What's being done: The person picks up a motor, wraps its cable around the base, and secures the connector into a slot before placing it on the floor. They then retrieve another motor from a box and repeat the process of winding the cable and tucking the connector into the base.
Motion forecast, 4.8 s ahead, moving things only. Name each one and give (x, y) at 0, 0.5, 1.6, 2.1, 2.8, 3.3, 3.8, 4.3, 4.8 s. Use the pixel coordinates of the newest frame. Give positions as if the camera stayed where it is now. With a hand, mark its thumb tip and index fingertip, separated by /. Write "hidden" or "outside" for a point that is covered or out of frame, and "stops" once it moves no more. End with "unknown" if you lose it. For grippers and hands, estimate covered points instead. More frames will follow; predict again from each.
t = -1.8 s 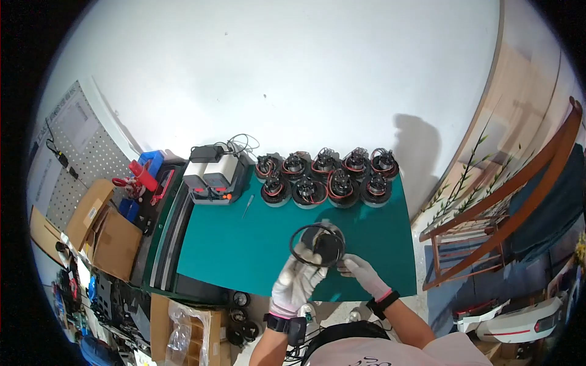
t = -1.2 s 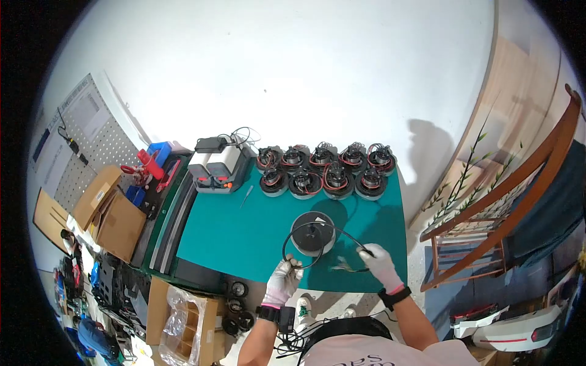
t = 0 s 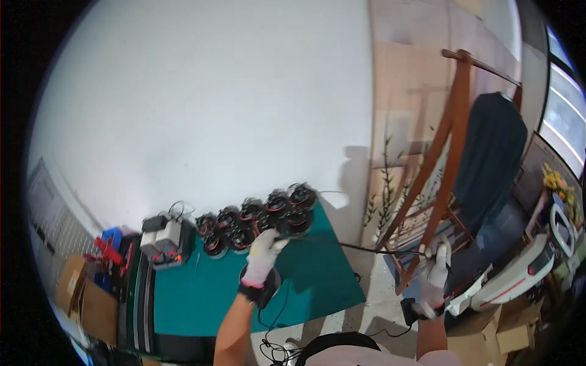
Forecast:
black motor cable with connectors: (353, 246) (359, 279) (303, 320) (310, 315) (307, 314) (305, 317) (301, 322) (291, 332) (288, 320)
left hand: (288, 245)/(280, 240) (306, 306)/(298, 306) (295, 272)/(288, 258) (291, 272)/(266, 246) (310, 287)/(303, 270) (314, 298)/(311, 286) (307, 306)/(308, 299) (292, 309)/(300, 307) (294, 298)/(279, 283)
right hand: (442, 248)/(441, 237) (425, 216)/(412, 223) (298, 281)/(297, 280) (308, 271)/(301, 277) (307, 276)/(306, 270) (307, 279)/(303, 274) (304, 286)/(297, 276) (302, 291)/(297, 287) (297, 294)/(299, 287)

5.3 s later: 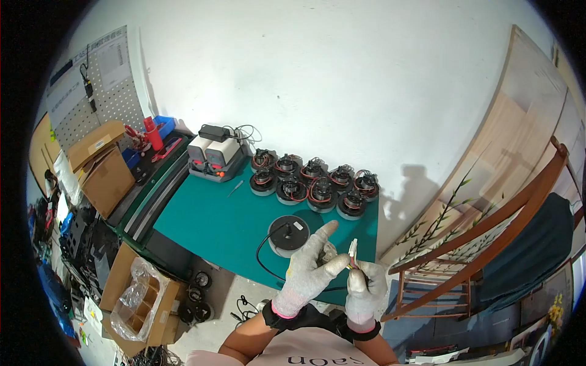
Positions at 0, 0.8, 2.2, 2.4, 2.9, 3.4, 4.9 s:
black motor cable with connectors: (325, 290) (328, 293) (325, 290) (325, 289) (329, 288) (330, 286) (321, 308)
left hand: (347, 259)/(336, 235) (349, 267)/(347, 241) (335, 265)/(344, 248) (334, 262)/(343, 246) (341, 258)/(349, 235) (339, 260)/(348, 242) (321, 236)/(329, 231)
right hand: (352, 271)/(353, 266) (351, 270)/(351, 267) (359, 264)/(358, 265) (358, 265)/(357, 265) (350, 270)/(353, 267) (344, 277)/(349, 274) (347, 296)/(343, 290)

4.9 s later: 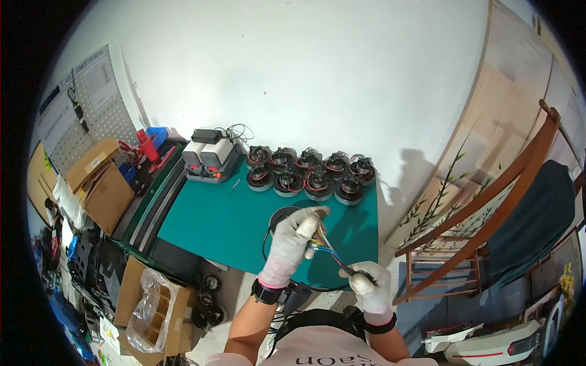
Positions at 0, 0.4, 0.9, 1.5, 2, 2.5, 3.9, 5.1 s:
black motor cable with connectors: (324, 289) (335, 286) (328, 280) (336, 282) (341, 281) (342, 280) (345, 270) (341, 294)
left hand: (316, 216)/(324, 212) (324, 242)/(313, 209) (319, 240)/(309, 220) (329, 210)/(326, 195) (352, 224)/(341, 197) (340, 227)/(329, 209) (336, 213)/(338, 212) (357, 253)/(358, 232)
right hand: (349, 275)/(344, 270) (366, 255)/(363, 253) (360, 248)/(362, 242) (363, 249)/(361, 243) (366, 238)/(361, 235) (371, 235)/(363, 234) (369, 237)/(368, 231) (380, 249)/(371, 253)

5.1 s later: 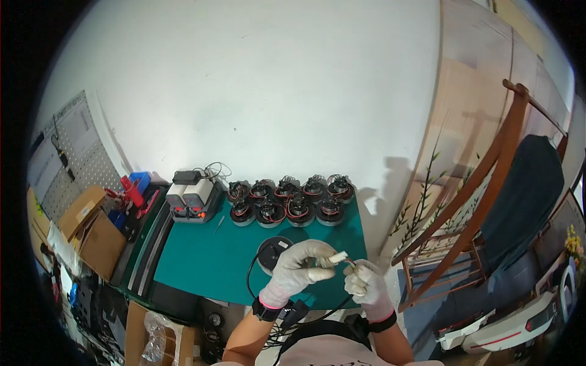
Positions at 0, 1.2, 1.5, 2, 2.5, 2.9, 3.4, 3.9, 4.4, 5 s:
black motor cable with connectors: (325, 315) (231, 327) (216, 323) (213, 323) (212, 323) (201, 323) (212, 316) (300, 317) (357, 291) (363, 252)
left hand: (332, 275)/(329, 254) (204, 303)/(225, 294) (191, 304)/(215, 294) (192, 299)/(211, 282) (176, 272)/(188, 275) (184, 276)/(193, 274) (248, 322)/(260, 310) (291, 318)/(290, 316) (345, 297)/(350, 292) (343, 267)/(339, 271)
right hand: (359, 266)/(350, 271) (246, 333)/(247, 326) (228, 329)/(230, 322) (222, 314)/(224, 308) (233, 305)/(232, 296) (227, 305)/(230, 301) (283, 302)/(277, 293) (434, 308)/(419, 318) (461, 279)/(460, 280) (450, 263)/(447, 247)

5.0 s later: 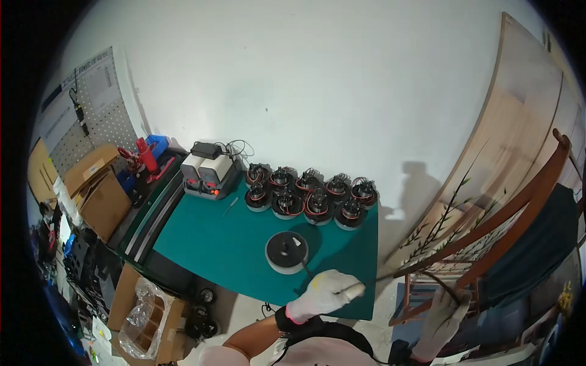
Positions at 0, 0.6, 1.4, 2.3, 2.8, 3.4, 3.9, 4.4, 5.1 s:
black motor cable with connectors: (385, 278) (359, 236) (369, 219) (365, 242) (374, 311) (376, 292) (382, 273) (395, 311) (398, 308)
left hand: (362, 292)/(356, 293) (315, 234)/(300, 234) (297, 215)/(296, 223) (295, 224)/(297, 232) (337, 289)/(329, 280) (335, 282)/(333, 275) (301, 289)/(298, 284) (299, 290)/(297, 290) (298, 288)/(295, 289)
right hand: (464, 306)/(467, 290) (449, 278)/(447, 263) (449, 277)/(449, 268) (437, 301)/(433, 290) (449, 292)/(444, 287) (446, 285)/(440, 282) (451, 285)/(446, 281) (444, 284)/(436, 279) (441, 282)/(432, 280)

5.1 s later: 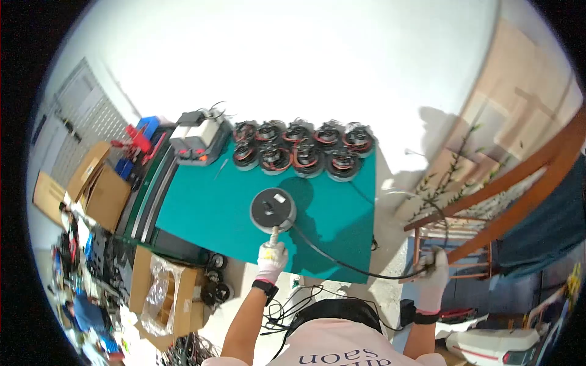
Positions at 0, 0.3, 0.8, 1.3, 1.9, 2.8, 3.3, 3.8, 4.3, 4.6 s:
grey and black hub motor: (273, 210) (273, 210) (275, 210) (278, 210) (296, 207) (307, 205) (326, 230) (331, 241) (326, 252) (327, 246)
black motor cable with connectors: (387, 277) (374, 263) (276, 250) (326, 280) (391, 278) (354, 210) (346, 196) (333, 203) (330, 212) (329, 210)
left hand: (283, 250)/(280, 251) (262, 231)/(261, 228) (253, 207)/(256, 206) (265, 205)/(265, 194) (300, 204)/(279, 189) (316, 206)/(295, 185) (261, 205)/(263, 201) (260, 214)/(264, 209) stops
right hand: (439, 250)/(429, 246) (445, 229)/(439, 217) (362, 156)/(342, 130) (433, 212)/(422, 190) (466, 225)/(455, 224) (340, 224)/(340, 209) (336, 226)/(337, 219) (326, 237)/(330, 227) (321, 243)/(327, 233) (321, 238)/(326, 229)

